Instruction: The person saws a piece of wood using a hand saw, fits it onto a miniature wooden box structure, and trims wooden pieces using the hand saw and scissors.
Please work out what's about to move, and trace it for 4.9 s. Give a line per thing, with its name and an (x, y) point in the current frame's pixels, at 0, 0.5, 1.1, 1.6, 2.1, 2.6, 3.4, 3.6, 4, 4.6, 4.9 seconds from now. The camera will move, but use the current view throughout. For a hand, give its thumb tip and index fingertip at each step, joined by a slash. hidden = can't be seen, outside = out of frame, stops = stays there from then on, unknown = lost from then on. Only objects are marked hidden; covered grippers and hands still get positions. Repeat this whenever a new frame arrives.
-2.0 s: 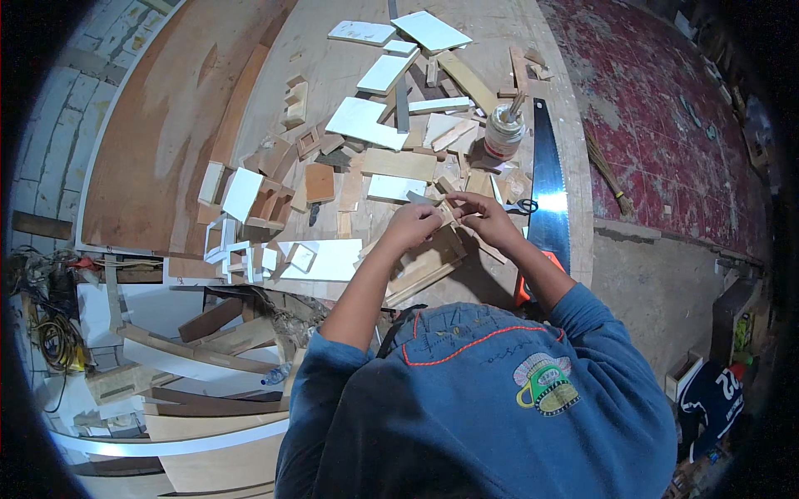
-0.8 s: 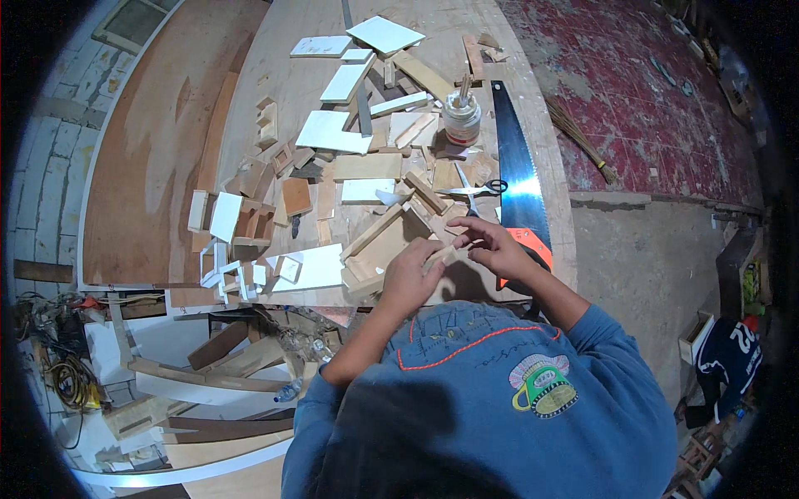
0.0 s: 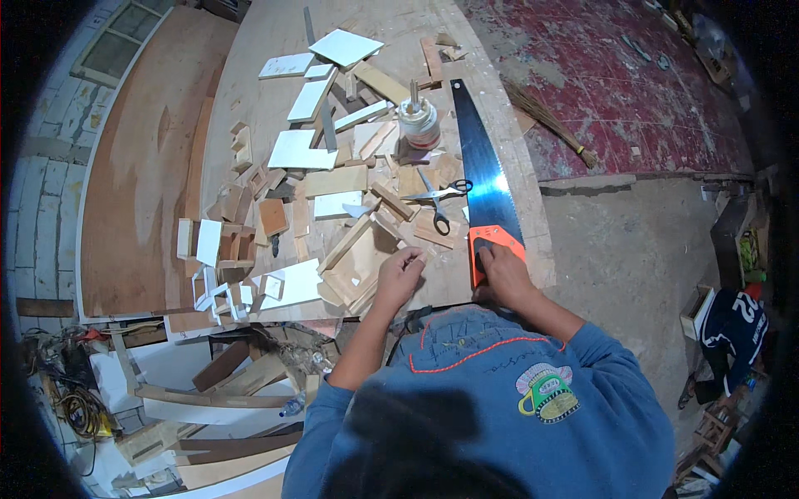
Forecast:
hand saw with orange handle: (486, 190) (498, 194) (535, 316) (482, 336) (472, 332) (469, 349) (473, 347) (477, 346) (483, 331) (482, 324) (489, 327)
narrow wooden strip: (380, 287) (378, 287) (414, 291) (410, 292) (413, 291) (420, 284) (429, 283) (436, 276) stops
left hand: (423, 258)/(422, 256) (434, 267)/(434, 264) (467, 282)/(462, 274) (453, 272)/(450, 267) (459, 276)/(455, 272) (467, 276)/(467, 273) (475, 283)/(474, 280) (484, 281)/(486, 277) stops
right hand: (482, 289)/(486, 259) (513, 276)/(516, 260) (523, 397)/(527, 391) (479, 411)/(488, 408) (461, 411)/(473, 412) (446, 409)/(455, 410) (443, 407)/(450, 404) (446, 404)/(453, 410) (450, 398)/(456, 402) (449, 391)/(454, 397) (458, 389)/(464, 393)

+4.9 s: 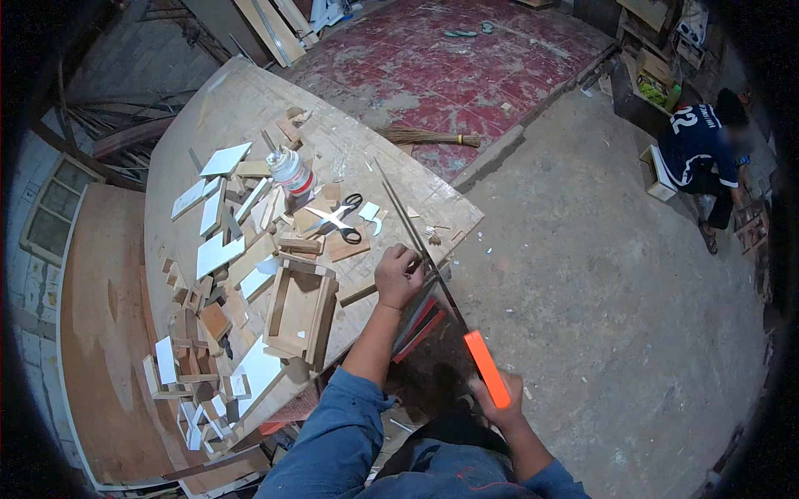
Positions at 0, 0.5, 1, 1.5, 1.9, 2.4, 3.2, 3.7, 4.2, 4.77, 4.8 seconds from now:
hand saw with orange handle: (448, 296) (447, 298) (451, 299) (442, 281) (452, 308) (459, 320) (455, 316) (430, 270) (453, 307) (437, 279) (431, 273)
left hand: (418, 266)/(416, 261) (416, 269)/(418, 261) (417, 269)/(415, 261) (415, 268)/(414, 260) (419, 267)/(418, 259) (416, 260)/(415, 253) (413, 251)/(410, 246) (416, 256)/(413, 250) (414, 248)/(410, 243) (418, 256)/(411, 249) (417, 256)/(410, 249)
right hand: (466, 380)/(477, 381) (466, 381)/(475, 382) (473, 382)/(480, 384) (463, 366)/(472, 371) (474, 393)/(482, 395) (478, 413)/(484, 413) (476, 410)/(486, 407) (455, 350)/(470, 358) (473, 404)/(481, 404) (461, 375)/(469, 376) (452, 362)/(462, 364)

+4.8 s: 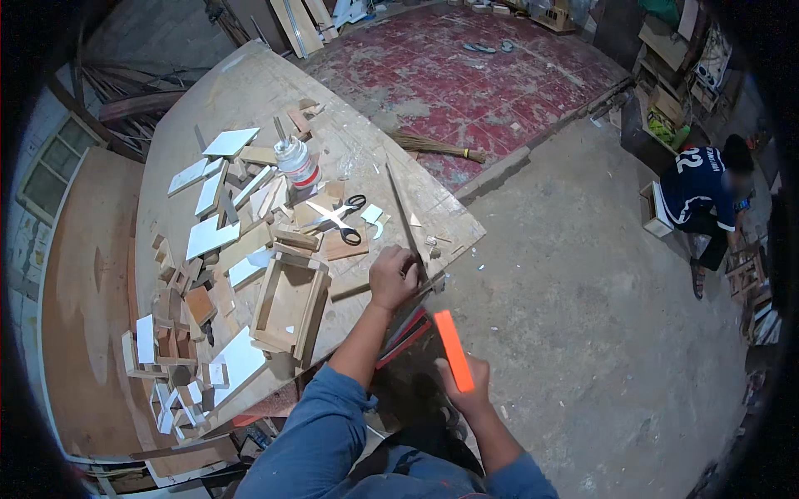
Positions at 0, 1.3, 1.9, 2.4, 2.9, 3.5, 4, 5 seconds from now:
hand saw with orange handle: (431, 283) (436, 307) (460, 332) (451, 340) (434, 304) (459, 339) (424, 269) (441, 314)
right hand: (442, 374)/(451, 377) (439, 397)/(451, 404) (457, 436)/(467, 437) (458, 435)/(465, 434) (439, 393)/(449, 398) (481, 437)/(491, 440) (436, 356)/(445, 362) (455, 402)/(466, 409)

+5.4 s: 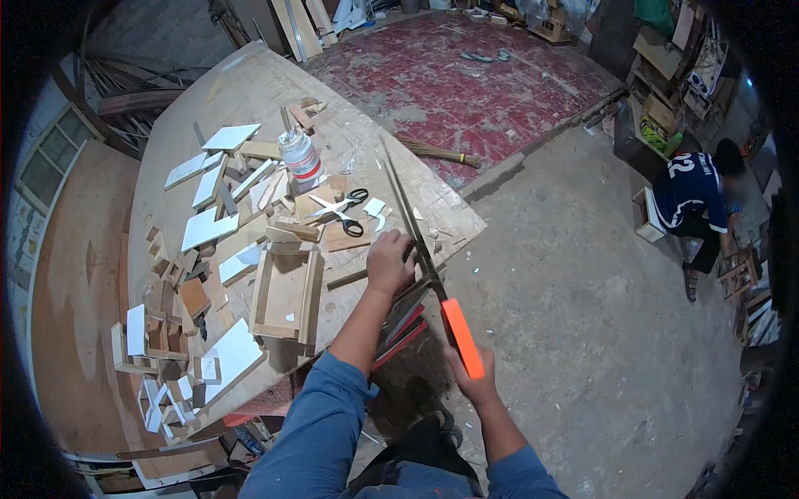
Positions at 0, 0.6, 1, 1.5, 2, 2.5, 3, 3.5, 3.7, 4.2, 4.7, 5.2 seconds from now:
hand saw with orange handle: (431, 268) (452, 322) (444, 317) (446, 314) (450, 316) (451, 332) (431, 272) (442, 316) (460, 302) (443, 314) (430, 298) (488, 284)
right hand: (445, 359)/(453, 366) (458, 412)/(466, 418) (454, 405)/(463, 405) (457, 405)/(469, 412) (466, 408)/(477, 415) (460, 419)/(472, 425) (436, 357)/(446, 366) (456, 398)/(466, 408) (502, 384)/(500, 397) (452, 396)/(463, 400) (437, 387)/(450, 393) (516, 406)/(526, 414)

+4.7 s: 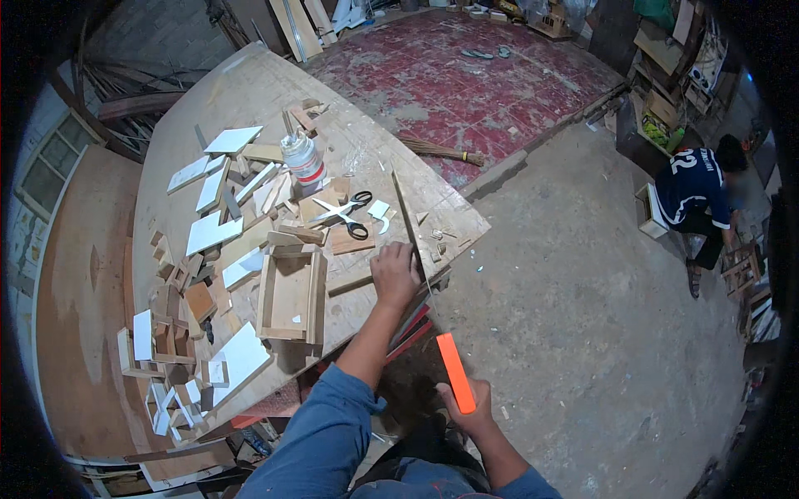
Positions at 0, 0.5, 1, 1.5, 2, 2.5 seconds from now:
hand saw with orange handle: (432, 301) (489, 287) (482, 287) (368, 172) (359, 170) (359, 170)
narrow wooden strip: (370, 278) (377, 269) (383, 352) (320, 346) (333, 349) (300, 364)
left hand: (415, 264)/(412, 249) (420, 255)/(414, 241) (395, 300)/(407, 290) (311, 298)/(330, 313) (299, 321)/(318, 316) (264, 326)/(275, 317)
right hand: (441, 387)/(454, 393) (518, 405)/(528, 413) (507, 379)/(524, 383) (418, 235)/(421, 229) (370, 234)/(362, 219) (367, 228)/(350, 218)

